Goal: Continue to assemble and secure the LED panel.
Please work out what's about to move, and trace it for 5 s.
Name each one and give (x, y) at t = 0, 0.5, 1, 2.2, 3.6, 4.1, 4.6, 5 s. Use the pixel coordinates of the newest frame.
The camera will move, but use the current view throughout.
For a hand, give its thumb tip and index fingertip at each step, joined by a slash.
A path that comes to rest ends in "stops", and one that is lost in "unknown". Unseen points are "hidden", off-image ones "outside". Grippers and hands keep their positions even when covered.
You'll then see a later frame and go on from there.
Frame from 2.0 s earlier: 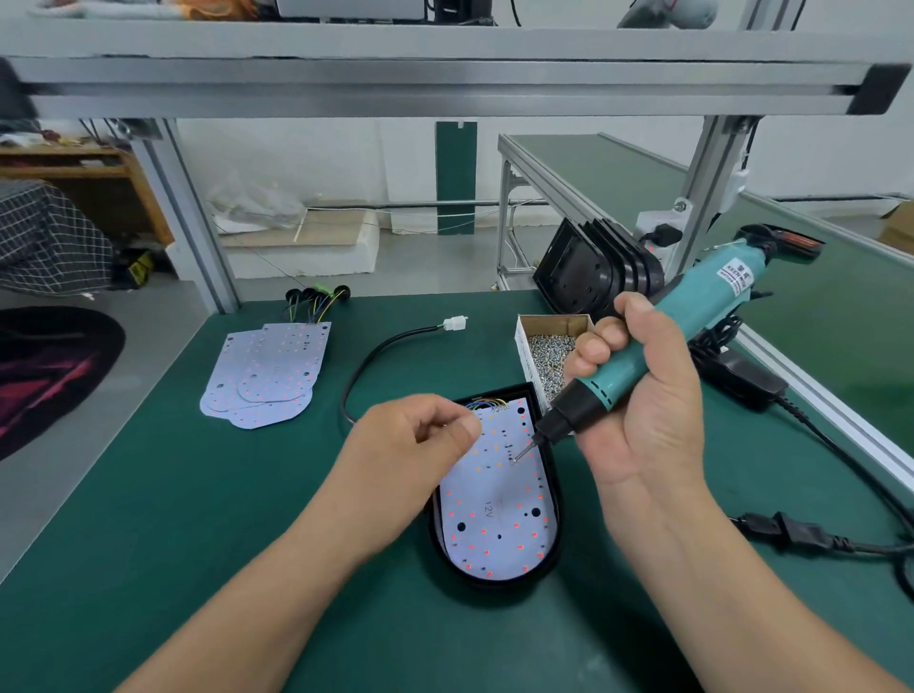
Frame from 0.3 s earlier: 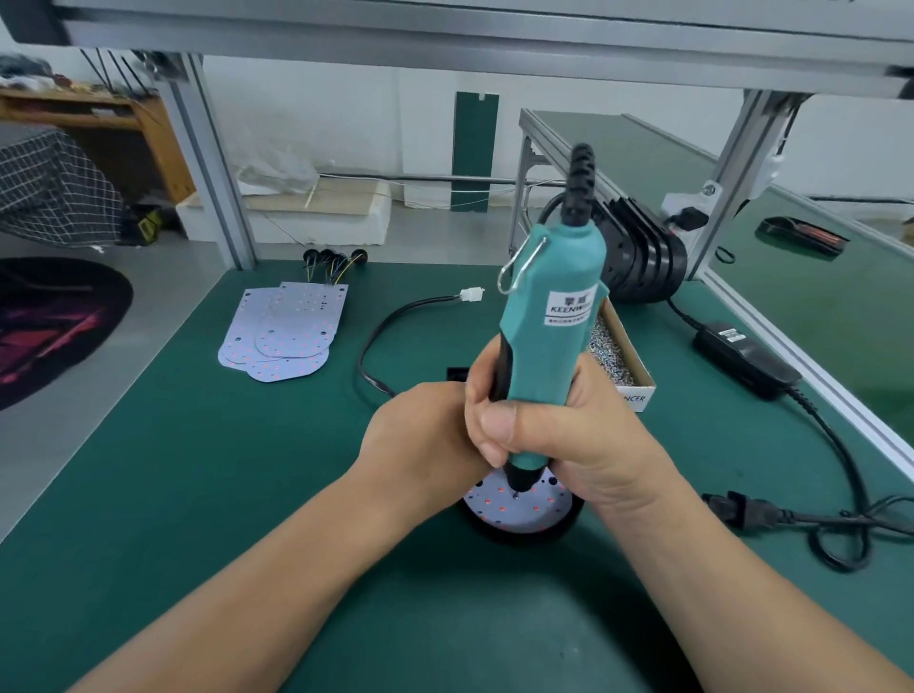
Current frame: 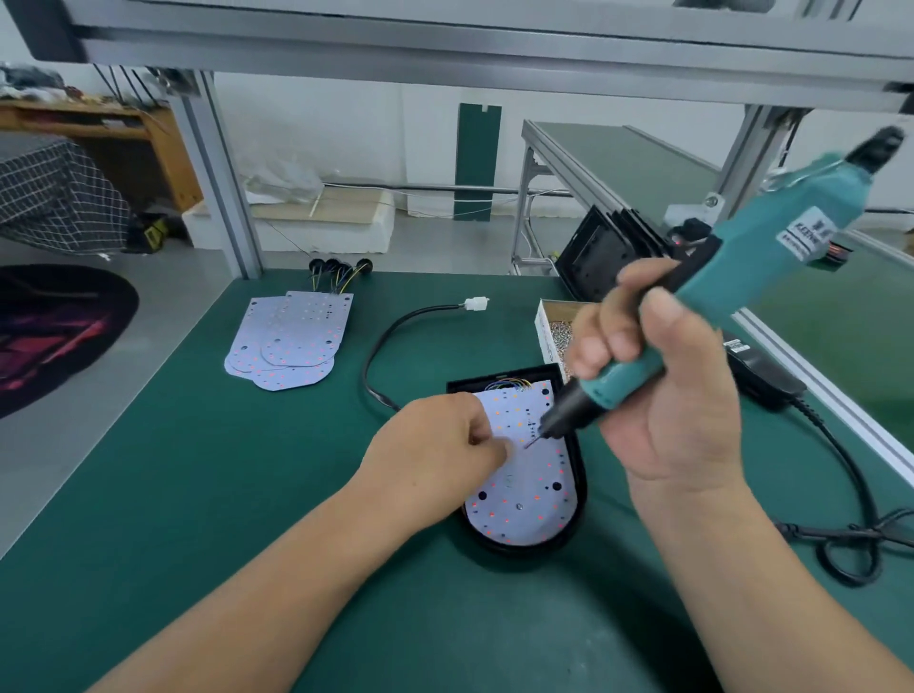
teal electric screwdriver: (714, 286) (707, 320) (714, 317) (709, 317) (734, 327) (718, 324) (702, 306) (692, 303)
left hand: (506, 439)/(480, 451) (470, 410)/(493, 384) (524, 418)/(545, 419) (533, 437)/(538, 421) (563, 430)/(530, 397) (557, 463)/(515, 435) (546, 456)/(541, 424) (541, 454)/(541, 427)
right hand: (620, 293)/(613, 279) (676, 289)/(675, 291) (685, 281)/(681, 285) (672, 284)/(669, 284) (704, 286)/(705, 298) (678, 290)/(681, 301) (638, 287)/(651, 290) (627, 290)/(640, 294)

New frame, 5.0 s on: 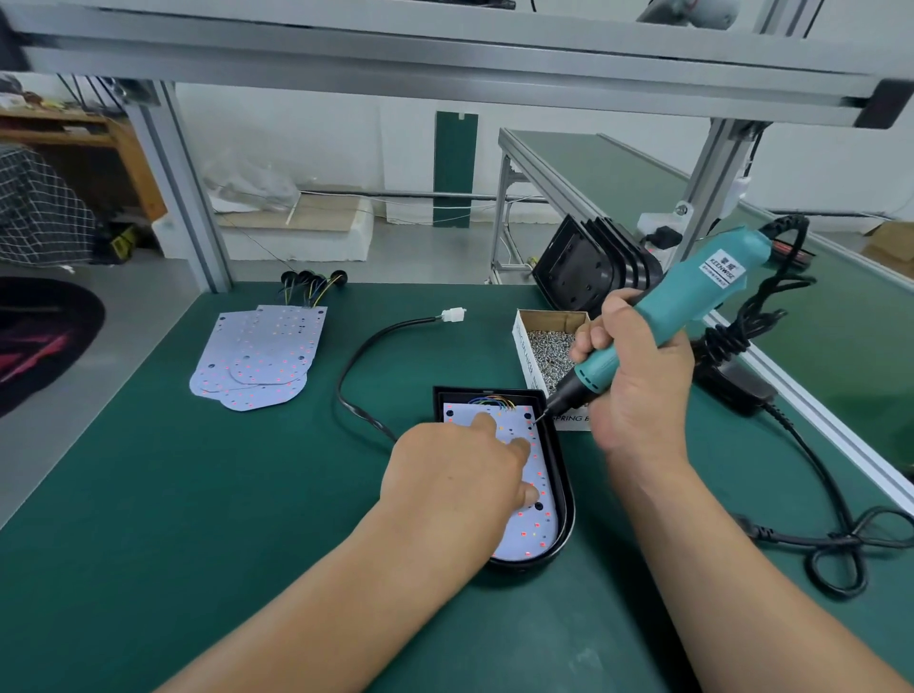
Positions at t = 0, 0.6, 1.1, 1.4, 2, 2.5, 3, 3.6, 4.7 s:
teal electric screwdriver: (664, 314) (627, 300) (586, 300) (681, 284) (664, 319) (673, 317) (681, 314) (676, 314) (652, 321)
left hand: (519, 469)/(519, 440) (501, 472)/(513, 456) (519, 468)/(503, 459) (527, 471)/(504, 445) (401, 391)/(403, 379) (445, 370)/(451, 385) (498, 425)/(515, 421) (508, 435)/(519, 415) (488, 429)/(504, 393)
right hand: (601, 302)/(613, 306) (559, 313)/(561, 303) (525, 328)/(530, 328) (603, 281)/(605, 272) (632, 289)/(626, 291) (641, 281)/(634, 285) (654, 279)/(644, 283) (640, 281)/(632, 286) (613, 285)/(608, 294)

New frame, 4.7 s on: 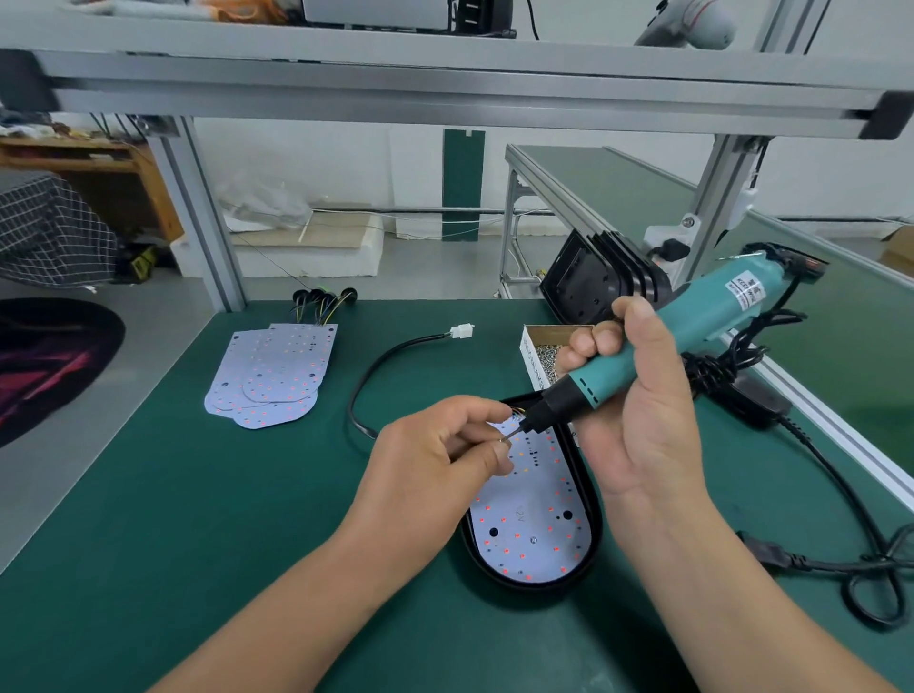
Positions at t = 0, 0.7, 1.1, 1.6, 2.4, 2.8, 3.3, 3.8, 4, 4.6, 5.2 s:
teal electric screwdriver: (657, 337) (661, 342) (660, 343) (639, 340) (622, 340) (619, 337) (567, 328) (606, 325) (638, 292) (694, 407) (712, 430)
black housing with fitted LED panel and cable: (527, 492) (527, 492) (523, 492) (528, 497) (533, 514) (534, 514) (532, 517) (534, 518) (530, 515) (519, 504) (499, 502)
left hand: (495, 446)/(510, 410) (499, 453)/(497, 392) (508, 473)/(438, 405) (501, 470)/(472, 463) (489, 492)/(468, 482) (489, 492)/(469, 481) (485, 498)/(467, 492) (487, 491)/(471, 481) (483, 491)/(467, 484) (472, 475)/(457, 467) (439, 404)/(431, 434)
right hand: (618, 302)/(612, 310) (635, 304)/(619, 315) (627, 308)/(618, 316) (601, 312)/(602, 310) (570, 319)/(576, 323) (563, 322)/(571, 326) (496, 345)/(507, 348) (556, 334)/(533, 312) (580, 303)/(561, 290) (672, 399)/(693, 398) (522, 438)/(586, 457)

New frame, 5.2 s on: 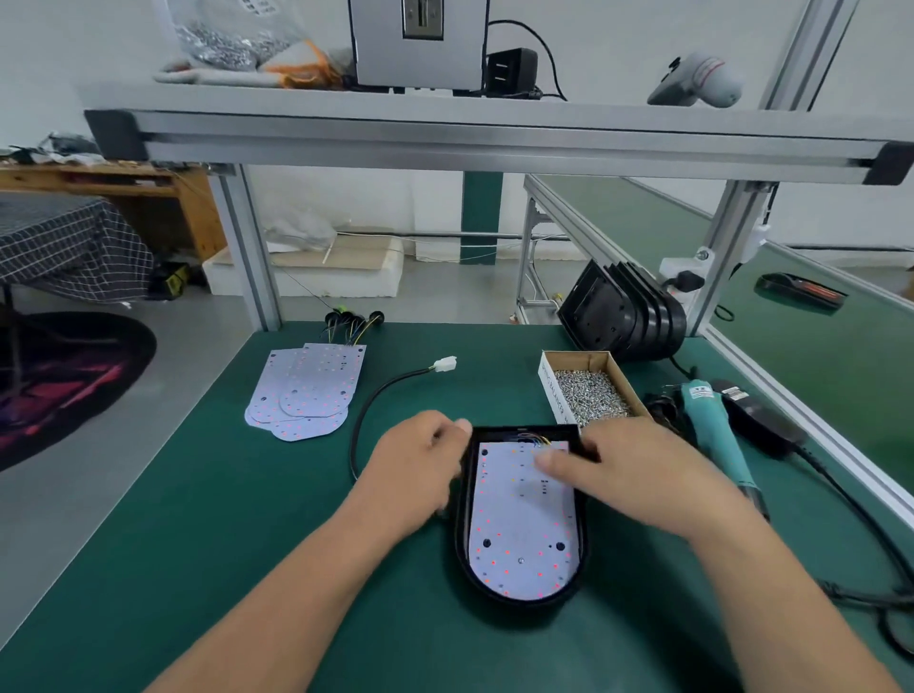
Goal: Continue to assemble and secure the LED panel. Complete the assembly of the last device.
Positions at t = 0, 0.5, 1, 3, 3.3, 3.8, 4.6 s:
black housing with fitted LED panel and cable: (521, 514) (515, 507) (522, 499) outside hidden hidden hidden
empty black plastic housing: (598, 312) (598, 312) (598, 312) (598, 312) (598, 312) (593, 307) (544, 373)
left hand: (463, 423)/(455, 450) (354, 448)/(373, 448) (435, 423)/(445, 399) (452, 406)/(480, 429) (460, 403)/(485, 425) (456, 409)/(481, 429) (455, 406)/(477, 416)
right hand: (542, 457)/(602, 477) (524, 445)/(560, 456) (523, 436)/(520, 435) outside (720, 330)/(727, 343) (627, 286)/(629, 286) (590, 363)/(573, 316)

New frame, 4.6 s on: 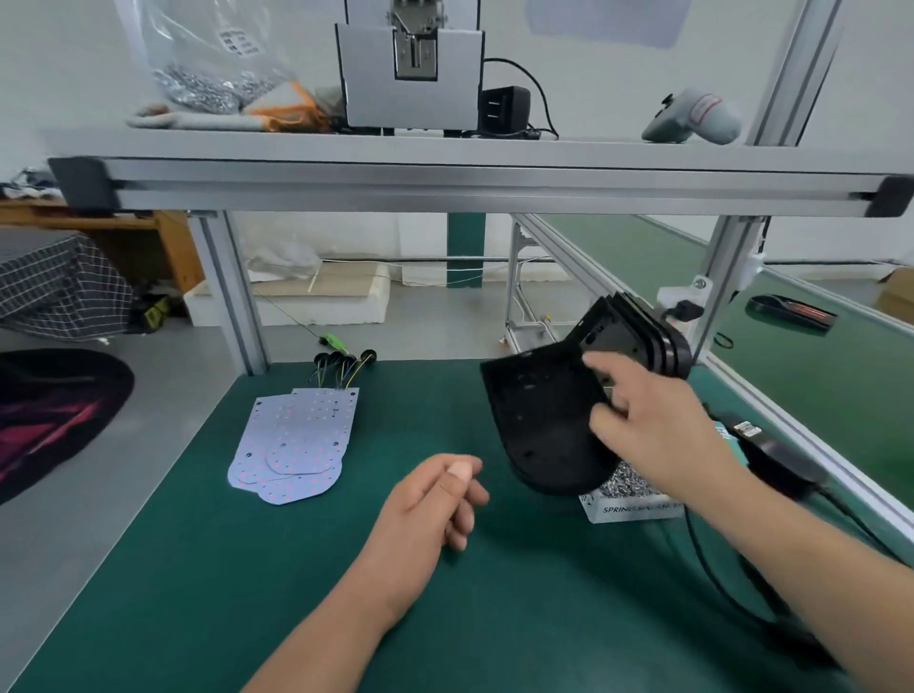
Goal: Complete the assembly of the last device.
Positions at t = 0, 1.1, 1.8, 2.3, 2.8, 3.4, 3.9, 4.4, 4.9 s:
empty black plastic housing: (551, 417) (525, 566) stops
white LED panel with black cable: (308, 430) (308, 430) (308, 430) (342, 428) (431, 457) (497, 590) (432, 541) (308, 578) (443, 568)
left hand: (462, 465)/(485, 473) (420, 455)/(438, 445) (415, 451)/(437, 448) (421, 453)/(437, 447) (440, 444)/(423, 397) (528, 494)/(505, 526) (379, 394)/(411, 421) (403, 409)/(401, 451) (459, 442)/(433, 446)
right hand: (603, 410)/(581, 358) (396, 375)/(397, 381) (393, 376)/(380, 371) (411, 384)/(414, 386) (500, 438)/(502, 443) (511, 481)/(501, 389) (511, 436)/(489, 413) (607, 423)/(601, 415) (545, 475)/(531, 479)

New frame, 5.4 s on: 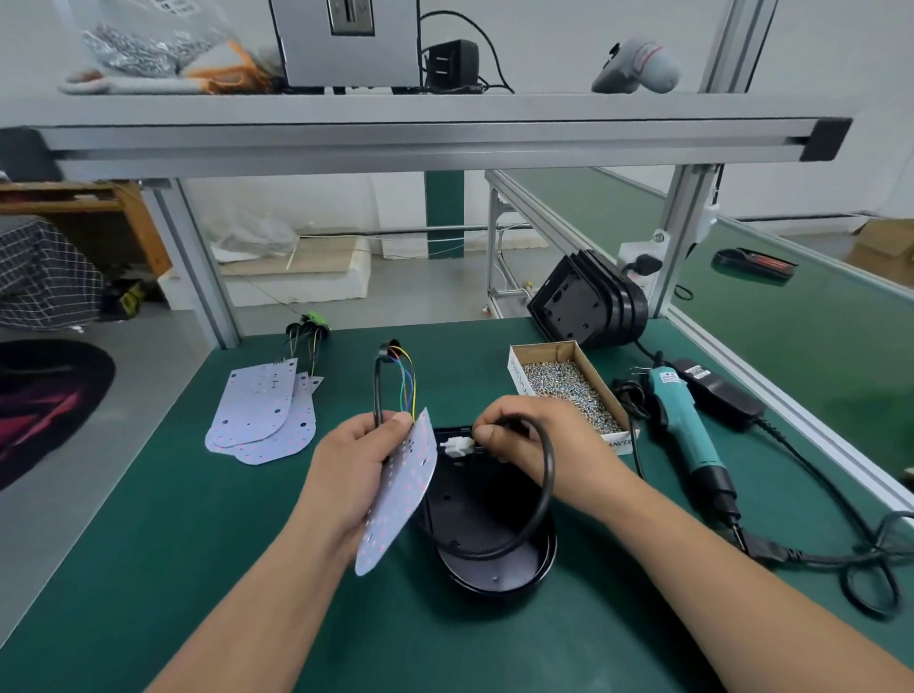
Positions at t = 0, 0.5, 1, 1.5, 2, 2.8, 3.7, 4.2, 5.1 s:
empty black plastic housing: (490, 510) (490, 510) (508, 496) (505, 489) (512, 494) (470, 443) (453, 436) (492, 453) (466, 471)
white LED panel with black cable: (398, 490) (424, 524) (438, 537) (439, 540) (485, 520) (465, 508) (520, 491) (589, 395) (530, 472)
left hand: (412, 419)/(414, 436) (439, 437)/(444, 442) (439, 431)/(431, 417) (447, 441)/(456, 427) (444, 418)/(456, 437) (426, 405)/(429, 425) (426, 444)/(432, 422) (387, 444)/(432, 410) (412, 438)/(423, 444)
right hand: (480, 434)/(482, 442) (477, 414)/(492, 432) (466, 435)/(476, 428) (480, 424)/(481, 422) (466, 428)/(470, 422) (435, 476)/(444, 397) (508, 443)/(481, 395) (607, 344)/(591, 293) (468, 462)/(486, 439)

